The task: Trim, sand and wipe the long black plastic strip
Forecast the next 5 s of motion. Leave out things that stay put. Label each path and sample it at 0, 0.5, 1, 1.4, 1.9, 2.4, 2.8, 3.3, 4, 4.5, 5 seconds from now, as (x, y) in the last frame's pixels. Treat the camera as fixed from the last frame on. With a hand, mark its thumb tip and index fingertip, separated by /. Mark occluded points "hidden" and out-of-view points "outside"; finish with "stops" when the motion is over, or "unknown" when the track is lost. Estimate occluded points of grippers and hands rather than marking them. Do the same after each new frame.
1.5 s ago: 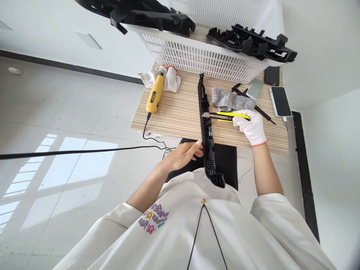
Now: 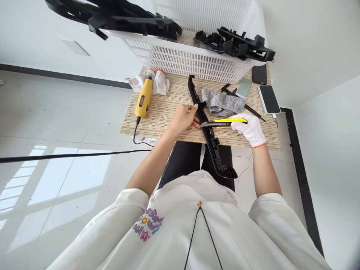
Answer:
long black plastic strip: (206, 129) (206, 130) (207, 129) (207, 129) (206, 128) (205, 129) (181, 114) (161, 112) (144, 106) (143, 105) (139, 103)
yellow utility knife: (224, 122) (224, 117) (224, 121) (223, 121) (224, 117) (231, 113) (231, 116) (233, 118) (228, 116) (224, 114) (227, 116)
left hand: (200, 104)/(198, 115) (198, 101)/(198, 116) (199, 106)/(197, 116) (197, 107)/(196, 116) (194, 109)/(197, 116) (200, 112)/(196, 115) (176, 101)/(174, 103) (148, 107)/(148, 101) (149, 106)/(151, 97) (203, 112)/(183, 93) (187, 102)/(182, 99)
right hand: (231, 122)/(230, 118) (229, 121)/(230, 118) (230, 121)/(230, 118) (230, 121)/(230, 116) (231, 120)/(230, 116) (239, 115)/(239, 113) (239, 118)/(238, 115) (241, 120)/(238, 116) (234, 118)/(233, 114) (231, 118)/(231, 116) (234, 119)/(234, 117)

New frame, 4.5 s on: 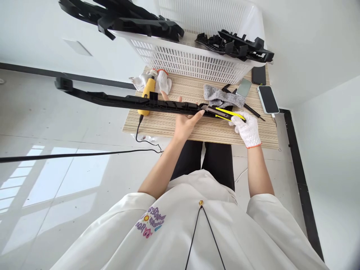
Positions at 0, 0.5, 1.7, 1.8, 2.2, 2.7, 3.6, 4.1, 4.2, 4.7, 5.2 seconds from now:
long black plastic strip: (146, 103) (143, 101) (139, 105) (138, 106) (140, 106) (135, 107) (117, 114) (120, 96) (120, 104) (117, 110) (116, 112)
yellow utility knife: (224, 113) (227, 115) (212, 118) (202, 121) (205, 120) (207, 122) (216, 108) (234, 120) (227, 125) (205, 132) (209, 127)
left hand: (204, 110)/(185, 92) (189, 101)/(184, 99) (185, 101)/(184, 99) (175, 99)/(186, 100) (168, 100)/(184, 99) (174, 98)/(179, 97) (202, 121)/(192, 113) (200, 109)/(201, 110) (195, 106)/(200, 110) (173, 98)/(196, 108) (175, 98)/(196, 106)
right hand: (231, 117)/(231, 115) (234, 118)/(234, 116) (219, 126)/(217, 127) (212, 128)/(211, 128) (208, 130)/(209, 132) (209, 132)/(210, 137) (218, 121)/(214, 118) (233, 131)/(228, 131) (228, 135)/(224, 135) (208, 142)/(209, 141) (208, 140)/(211, 138)

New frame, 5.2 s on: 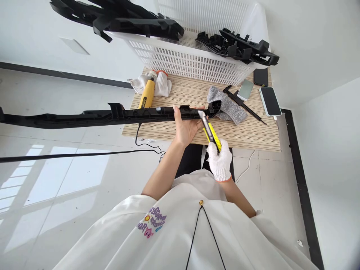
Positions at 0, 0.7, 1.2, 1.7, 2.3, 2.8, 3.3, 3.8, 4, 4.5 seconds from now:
long black plastic strip: (115, 117) (114, 119) (113, 123) (94, 124) (169, 54) (192, 51) (209, 35) (199, 44) (196, 49) (193, 50)
yellow utility knife: (210, 130) (206, 134) (206, 132) (228, 131) (217, 119) (194, 122) (218, 107) (214, 121) (211, 124) (214, 122)
left hand: (176, 102)/(197, 109) (176, 102)/(197, 109) (191, 105)/(197, 109) (196, 116)/(190, 111) (184, 106)/(190, 112) (195, 88)/(199, 97) (195, 113)/(193, 104) (184, 100)/(196, 110) (182, 100)/(193, 111) (180, 100)/(190, 111)
right hand: (210, 144)/(213, 141) (207, 144)/(213, 141) (207, 144)/(212, 141) (229, 141)/(230, 139) (215, 133)/(219, 126) (201, 141)/(202, 128) (213, 122)/(216, 116) (214, 131)/(218, 122) stops

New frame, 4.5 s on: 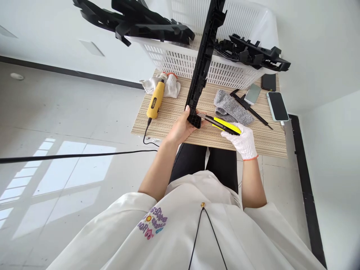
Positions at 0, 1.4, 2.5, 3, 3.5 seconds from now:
long black plastic strip: (205, 56) (204, 54) (206, 49) (201, 66) (198, 64)
yellow utility knife: (220, 124) (216, 130) (219, 123) (219, 130) (227, 136)
left hand: (189, 103)/(198, 113) (190, 103)/(199, 114) (192, 104)/(201, 113) (196, 109)/(198, 113) (196, 131)/(203, 109)
right hand: (219, 135)/(222, 126) (218, 136)/(220, 131) (220, 133)/(222, 130) (221, 139)/(223, 133) (229, 142)/(230, 133)

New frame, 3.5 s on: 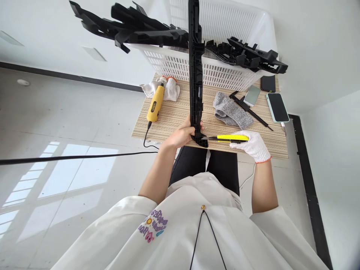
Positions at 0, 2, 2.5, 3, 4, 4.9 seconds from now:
long black plastic strip: (196, 67) (201, 107) (202, 105) (197, 76) (202, 41) (205, 53)
yellow utility knife: (227, 138) (222, 112) (223, 112) (223, 112) (226, 129) (224, 135)
right hand: (229, 144)/(230, 135) (201, 136)/(204, 119) (202, 135)/(205, 119) (204, 134)/(207, 119) (231, 138)/(229, 125) (233, 143)/(226, 130)

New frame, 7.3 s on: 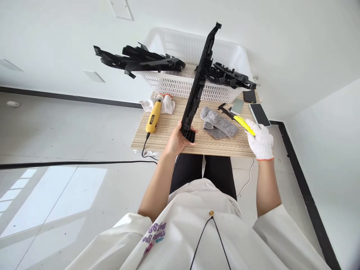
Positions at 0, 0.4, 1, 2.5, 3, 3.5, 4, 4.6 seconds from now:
long black plastic strip: (200, 81) (200, 81) (200, 80) (197, 68) (200, 69) (203, 72) stops
yellow utility knife: (241, 121) (227, 121) (230, 123) stops
grey and white sanding sponge: (237, 106) (237, 106) (238, 103) (194, 138) (195, 137) (193, 142) (192, 142) (189, 142)
left hand: (182, 120)/(189, 123) (186, 122)/(193, 121) (188, 124)/(194, 124) (195, 133)/(195, 124) (194, 131)/(197, 124) (188, 126)/(194, 126) (188, 125)/(192, 126) (186, 124)/(190, 125)
right hand: (247, 132)/(247, 121) (237, 131)/(229, 116) (228, 108)/(243, 104) (203, 124)/(201, 125) (199, 127)/(196, 125) (197, 128)/(195, 129) (190, 128)/(192, 131) (185, 131)/(190, 134)

